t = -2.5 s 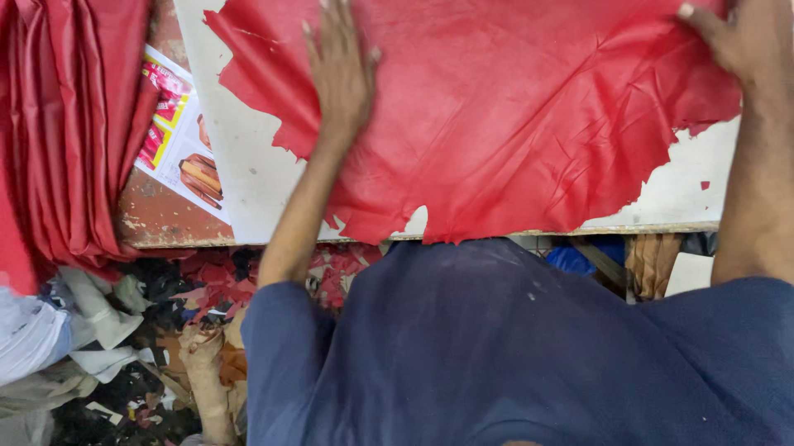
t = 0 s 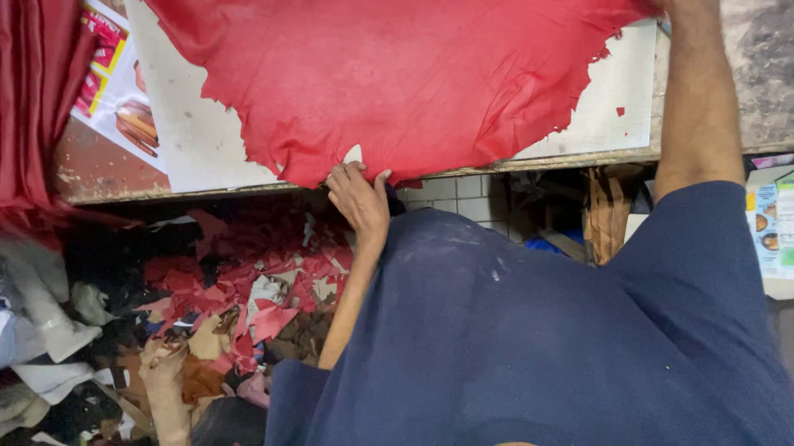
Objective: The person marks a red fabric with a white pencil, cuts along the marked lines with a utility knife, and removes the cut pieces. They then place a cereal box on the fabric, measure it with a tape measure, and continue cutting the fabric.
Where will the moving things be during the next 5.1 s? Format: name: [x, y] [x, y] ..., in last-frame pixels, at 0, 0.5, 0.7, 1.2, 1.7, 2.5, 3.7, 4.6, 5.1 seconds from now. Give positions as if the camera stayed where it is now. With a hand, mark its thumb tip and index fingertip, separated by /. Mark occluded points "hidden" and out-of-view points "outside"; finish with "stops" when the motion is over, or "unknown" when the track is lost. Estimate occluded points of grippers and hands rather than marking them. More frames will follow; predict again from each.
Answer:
red leather sheet: [397, 56] [402, 50] [408, 53] [404, 62] [413, 60] [387, 63] [396, 65] [389, 55] [392, 59]
left hand: [385, 173]/[360, 168] [380, 169]/[363, 157] [378, 172]/[367, 167] [299, 158]/[262, 165] [290, 165]/[272, 165] [259, 10]/outside [553, 138]/[558, 83] [249, 79]/[213, 52] [319, 63]/[275, 35]

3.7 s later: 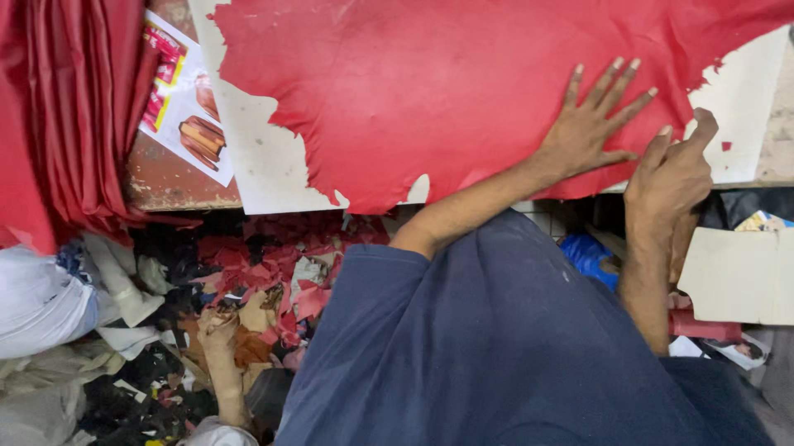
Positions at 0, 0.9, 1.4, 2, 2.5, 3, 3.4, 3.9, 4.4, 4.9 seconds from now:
red leather sheet: [453, 68] [448, 63] [446, 57] [430, 4] stops
plain beige cardboard template: [742, 275] [742, 275] [742, 275] [742, 275] [793, 294] outside outside outside outside outside
left hand: [626, 157]/[638, 94] [301, 86]/[267, 60] [373, 70]/[329, 43] [706, 86]/[701, 19] outside outside outside outside [670, 261]/[683, 249] outside
right hand: [656, 132]/[682, 116] [394, 150]/[396, 99] [711, 49]/[759, 6] [693, 49]/[715, 23] outside outside outside outside outside outside

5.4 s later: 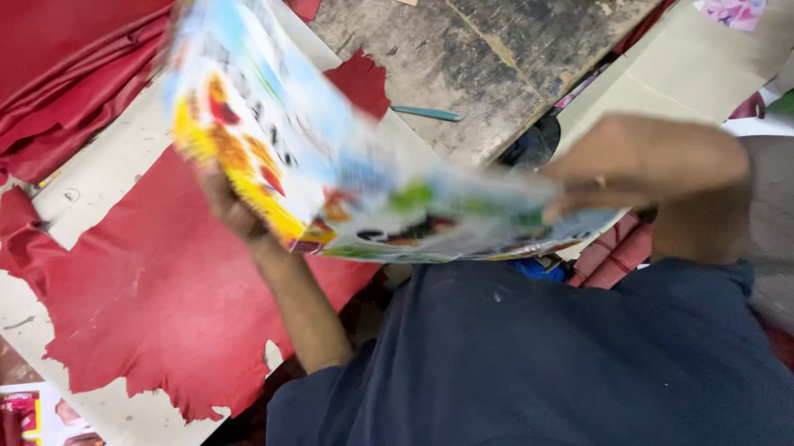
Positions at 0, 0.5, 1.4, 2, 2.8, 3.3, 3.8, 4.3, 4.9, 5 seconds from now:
printed cereal box template: [335, 173] [217, 231] [237, 229] stops
yellow tape measure: hidden hidden [455, 169] [372, 162] [287, 209] [273, 238] [287, 213] [300, 191] [272, 221] [271, 220]
left hand: [211, 170]/[234, 126] [229, 294]/[192, 311] [437, 203]/[427, 187] [347, 291]/[339, 281] [258, 318]/[250, 318] [173, 344]/[181, 339] [213, 283]/[203, 283] [213, 332]/[226, 338] [148, 348]/[145, 352] [147, 347]/[144, 351]

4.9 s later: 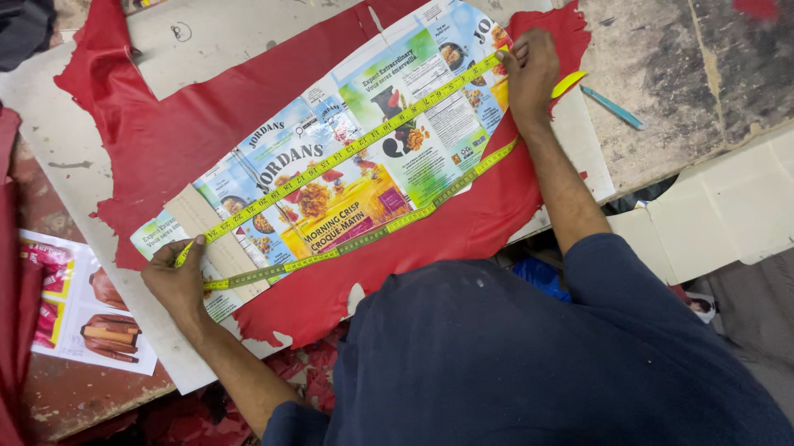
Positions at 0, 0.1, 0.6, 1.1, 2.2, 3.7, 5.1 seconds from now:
yellow tape measure: [354, 146] [354, 145] [353, 153] [331, 154] [325, 155] [327, 155] hidden
left hand: [200, 240]/[192, 242] [199, 238]/[192, 241] [182, 263]/[176, 267] [161, 267]/[150, 268] [155, 263]/[145, 265] [148, 266]/[135, 267] [203, 284]/[152, 315]
right hand: [499, 52]/[511, 45] [500, 60]/[504, 52] [503, 84]/[500, 55] [490, 73]/[477, 70] [486, 72]/[464, 75] [495, 72]/[484, 59] [552, 52]/[548, 29]

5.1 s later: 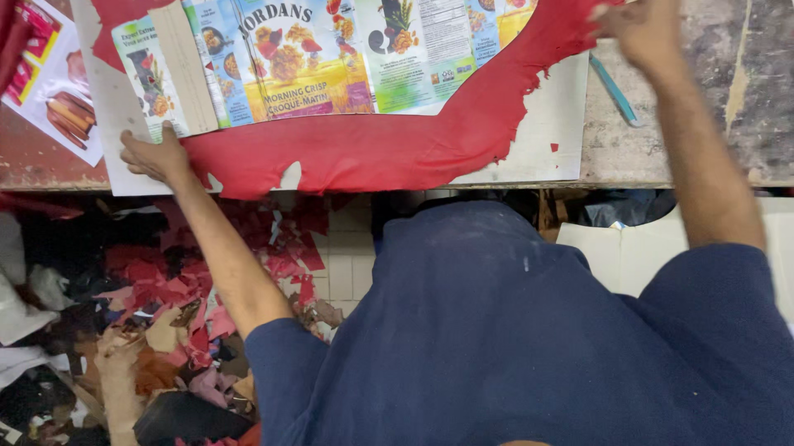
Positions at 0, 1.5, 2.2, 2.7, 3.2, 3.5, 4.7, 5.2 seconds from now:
printed cereal box template: [329, 56] [413, 40] [408, 56] [372, 71] [363, 69] [356, 73] [390, 59] [390, 54]
left hand: [169, 114]/[110, 119] [175, 167]/[160, 170] [181, 136]/[166, 125] [265, 134]/[205, 128] [270, 124]/[202, 114] [269, 122]/[200, 110] [231, 127]/[175, 119] [208, 132]/[184, 129]
right hand: [576, 4]/outside [555, 27]/[550, 2] [558, 38]/outside [544, 25]/[550, 0] [540, 37]/[541, 3] [549, 43]/[544, 8] [524, 69]/[523, 24] [516, 68]/[517, 21]

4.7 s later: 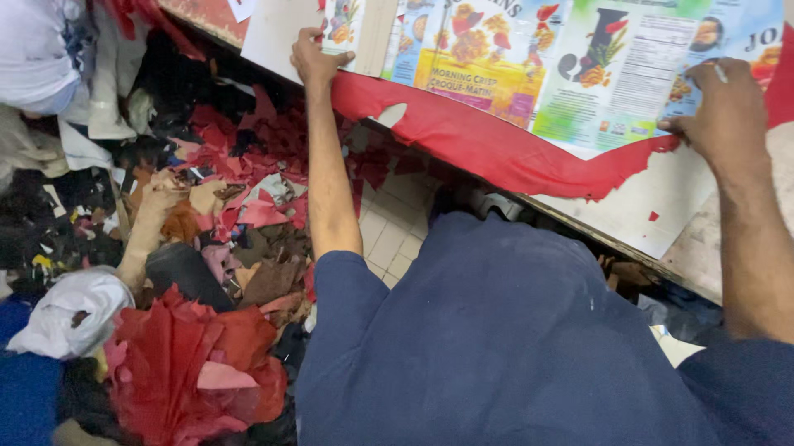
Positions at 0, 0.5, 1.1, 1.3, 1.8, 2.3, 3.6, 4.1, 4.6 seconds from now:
printed cereal box template: [533, 56] [519, 44] [516, 47] [532, 38] [630, 68] [526, 39] [517, 57] [516, 53] [514, 62]
left hand: [361, 44]/[320, 13] [340, 39]/[322, 26] [344, 43]/[336, 31] [419, 64]/[415, 42] [604, 156]/[628, 132] [360, 52]/[350, 34] [334, 56]/[328, 46] [333, 66]/[325, 59] [340, 78]/[333, 62]
right hand: [666, 126]/[694, 80] [658, 121]/[689, 74] [660, 120]/[605, 79] [675, 124]/[604, 86] [686, 137]/[609, 109] [669, 123]/[593, 100] [651, 109]/[615, 79] [579, 178]/[623, 159] [604, 162]/[655, 154]

